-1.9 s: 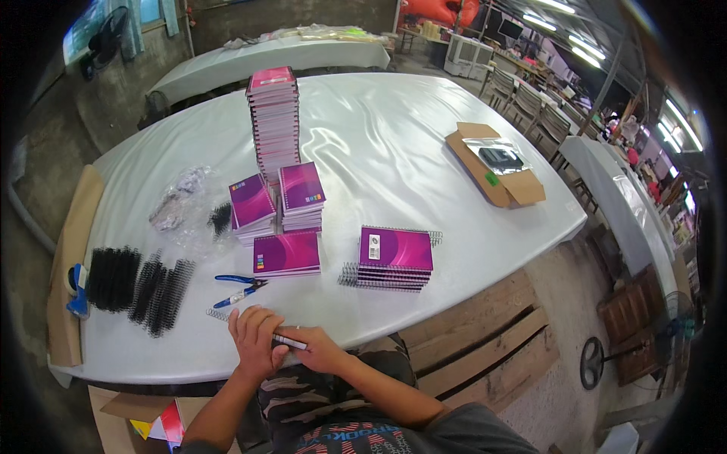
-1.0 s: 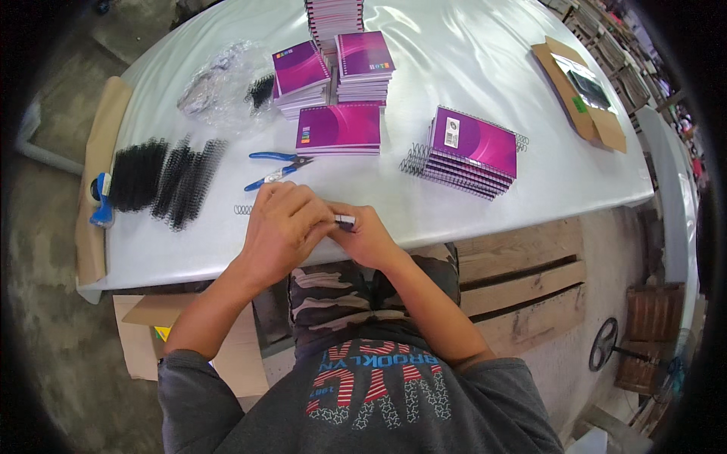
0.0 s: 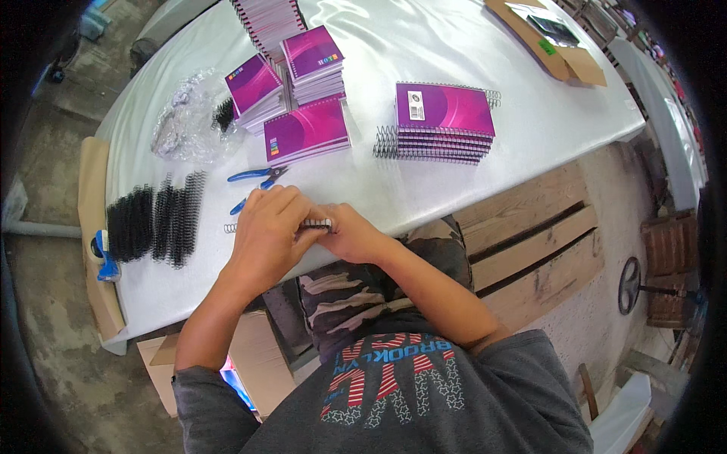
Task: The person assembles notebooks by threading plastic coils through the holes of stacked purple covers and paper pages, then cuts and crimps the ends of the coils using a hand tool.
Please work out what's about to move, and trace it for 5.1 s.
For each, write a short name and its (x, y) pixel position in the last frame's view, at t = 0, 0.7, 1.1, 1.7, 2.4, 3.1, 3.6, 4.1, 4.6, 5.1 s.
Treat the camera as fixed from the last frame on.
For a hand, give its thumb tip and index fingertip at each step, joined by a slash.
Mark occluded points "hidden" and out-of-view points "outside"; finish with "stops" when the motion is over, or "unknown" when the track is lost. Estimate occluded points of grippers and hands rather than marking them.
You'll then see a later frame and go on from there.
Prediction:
purple notebook: (298, 228) (311, 239) (400, 40) (441, 104) stops
purple notebook: (306, 129) (306, 129) (306, 129) (306, 129) (347, 211) (339, 201) stops
black spiral coil: (284, 226) (316, 214) (410, 11) (447, 84) stops
black spiral coil: hidden hidden hidden hidden hidden (174, 203) (190, 193) (175, 229) (256, 215) (253, 232)
left hand: (313, 242)/(315, 221) (334, 227)/(329, 199) (421, 71)/(411, 51) (363, 108)/(342, 93) (195, 213)/(175, 206) (187, 206)/(178, 215) (192, 200)/(190, 195) (149, 212)/(163, 208) (275, 198)/(276, 218) (276, 183)/(265, 215)
right hand: (307, 235)/(299, 228) (322, 232)/(315, 205) (498, 94)/(520, 79) (504, 127)/(520, 111) (355, 218)/(338, 204) (349, 209)/(332, 190) (348, 205)/(332, 187) stops

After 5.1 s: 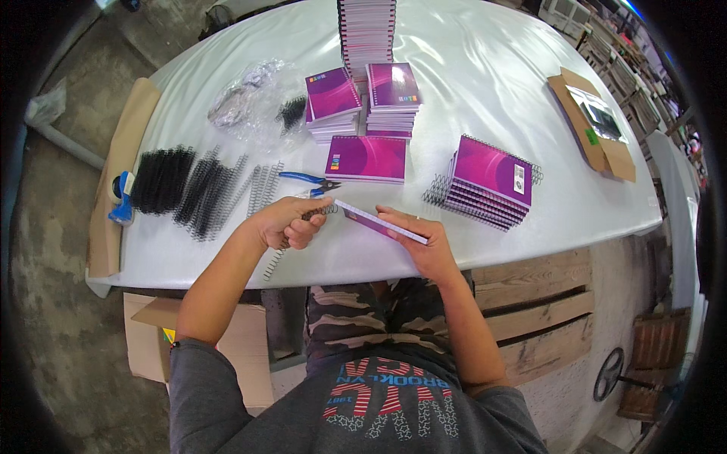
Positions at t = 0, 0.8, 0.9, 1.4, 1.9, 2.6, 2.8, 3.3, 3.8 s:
purple notebook: (382, 225) (382, 218) (379, 223) (378, 225) (365, 229) (358, 232) (363, 231) stops
black spiral coil: (293, 230) (288, 213) (284, 199) (300, 202) (306, 207) (312, 218) (319, 216) stops
left hand: (328, 193)/(310, 218) (331, 182)/(326, 206) (327, 183)/(324, 192) (331, 216)/(337, 200) (330, 222)/(332, 204) (327, 235)/(329, 216) (334, 232)/(336, 213) (340, 235)/(339, 216) (338, 235)/(340, 218)
right hand: (391, 233)/(381, 215) (392, 227)/(385, 207) (390, 229)/(382, 209) (389, 232)/(381, 212) (380, 241)/(371, 221) stops

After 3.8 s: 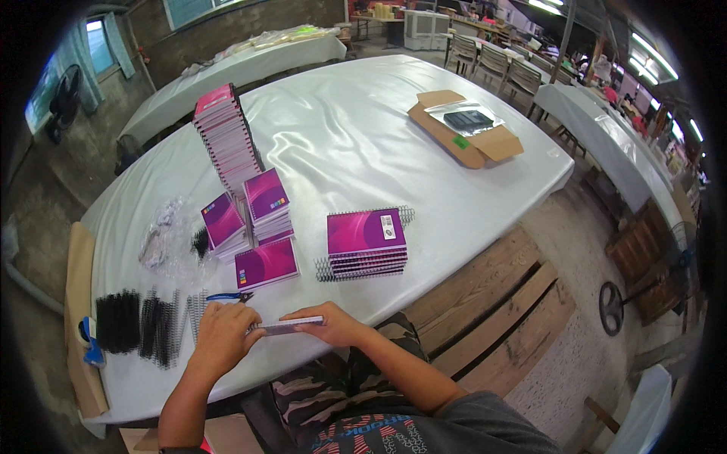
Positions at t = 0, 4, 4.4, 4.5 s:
black spiral coil: (243, 327) (243, 322) (252, 322) (261, 314)

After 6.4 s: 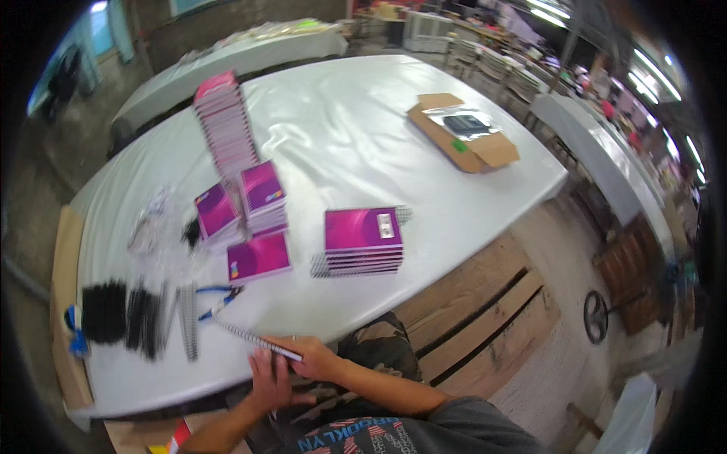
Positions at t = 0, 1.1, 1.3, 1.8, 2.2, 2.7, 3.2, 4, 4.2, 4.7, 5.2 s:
purple notebook: (275, 350) (271, 360) (294, 371) (311, 365) (313, 364) (317, 380) (348, 369) (350, 228) stops
purple notebook: (258, 257) (258, 257) (258, 257) (258, 257) (258, 257) (258, 257) (258, 257) (249, 260) (249, 275) (280, 321) (282, 312)
black spiral coil: (252, 338) (297, 343) (295, 348) (311, 340) (318, 346) (339, 362) (369, 351) (340, 249) stops
black spiral coil: hidden hidden hidden hidden hidden hidden hidden hidden hidden (182, 315) (169, 307)
left hand: (304, 395)/(268, 352) (248, 349)/(250, 336) (263, 347)/(268, 338) (288, 340)/(295, 332) (295, 350)/(300, 339) (303, 367)/(296, 358) (326, 366)/(324, 358) (263, 277)/(263, 256) (255, 296)/(254, 275) (191, 319)/(180, 317) (177, 308)/(176, 312)
right hand: (282, 363)/(265, 341) (272, 369)/(262, 330) (281, 353)/(282, 342) (303, 345)/(302, 334) (309, 353)/(310, 343) (311, 369)/(314, 359) (345, 357)/(344, 344) (379, 281)/(398, 259) (317, 301)/(311, 290) (293, 325)/(278, 316) (295, 316)/(282, 300)

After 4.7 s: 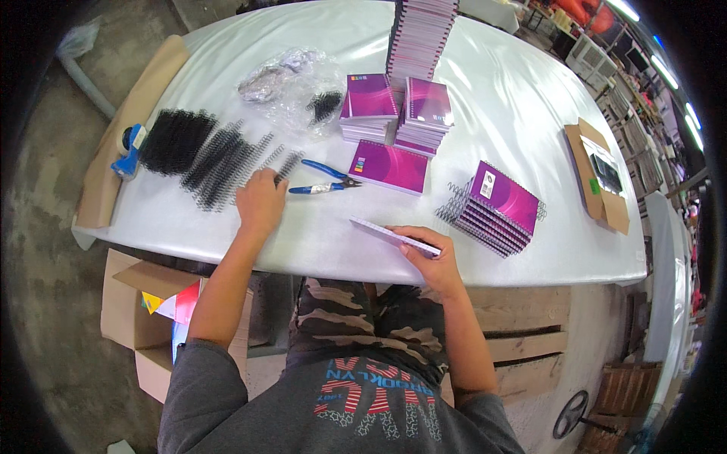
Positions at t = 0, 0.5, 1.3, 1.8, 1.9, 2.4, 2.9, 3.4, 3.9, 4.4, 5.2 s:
purple notebook: (394, 237) (400, 229) (398, 230) (390, 236) (385, 244) (338, 272) (353, 267) (331, 265) (342, 273) (373, 261) (366, 278)
black spiral coil: (277, 174) (275, 158) (321, 208) (332, 192) (332, 208) (302, 238) (324, 227) (303, 234) (307, 233) (313, 211) (333, 238)
left hand: (286, 182)/(273, 174) (285, 164)/(279, 167) (348, 182)/(343, 207) (351, 225)/(361, 205) (341, 237)/(358, 207) (336, 269)/(300, 206) (331, 291)/(313, 240) (329, 288)/(304, 226) (346, 307)/(321, 244) (372, 277)/(360, 239) (381, 289)/(369, 225)
right hand: (403, 248)/(394, 231) (408, 240)/(406, 218) (407, 239)/(402, 222) (395, 247)/(389, 227) (390, 252)/(385, 231) (345, 284)/(337, 265) (360, 278)/(355, 254) (334, 279)/(335, 253) (339, 288)/(342, 262) (367, 269)/(364, 259) (361, 277)/(358, 254)

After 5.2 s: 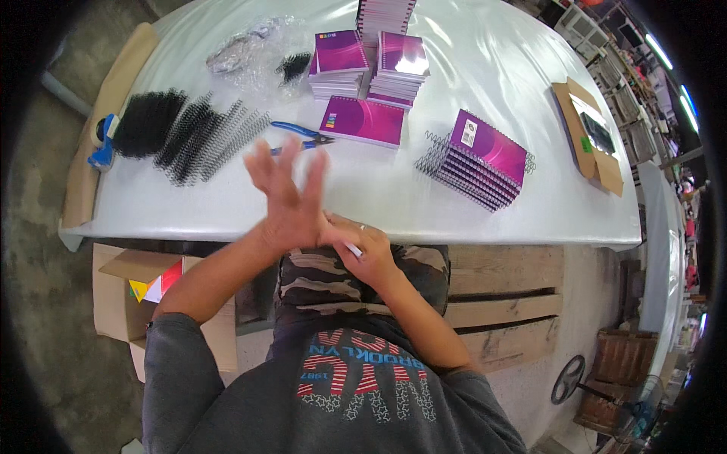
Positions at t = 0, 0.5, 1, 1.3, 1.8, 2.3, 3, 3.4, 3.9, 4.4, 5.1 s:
purple notebook: (341, 239) (333, 214) (360, 217) (378, 252) (384, 265) (383, 283) (462, 252) (491, 142) (493, 147) stops
purple notebook: (362, 120) (362, 120) (362, 120) (362, 120) (362, 120) (362, 120) (362, 120) (362, 120) (362, 120) (363, 215) (374, 188)
black spiral coil: (300, 199) (316, 195) (361, 198) (400, 232) (405, 250) (405, 266) (486, 237) (502, 129) (505, 134) stops
left hand: (357, 251)/(336, 181) (346, 298)/(337, 224) (379, 280)/(354, 205) (357, 238)/(366, 228) (367, 244)/(378, 234) (365, 266)/(363, 252) (437, 236)/(440, 215) (461, 117)/(452, 108) (424, 115)/(416, 100) (353, 231)/(373, 215) (306, 165)/(306, 171)
right hand: (335, 240)/(329, 215) (341, 234)/(336, 204) (330, 253)/(367, 194) (379, 240)/(393, 216) (383, 252)/(391, 240) (386, 270)/(395, 256) (476, 238)/(492, 211) (529, 175)/(525, 161) (527, 198)/(535, 199) (394, 194)/(377, 186) (383, 197)/(377, 178)

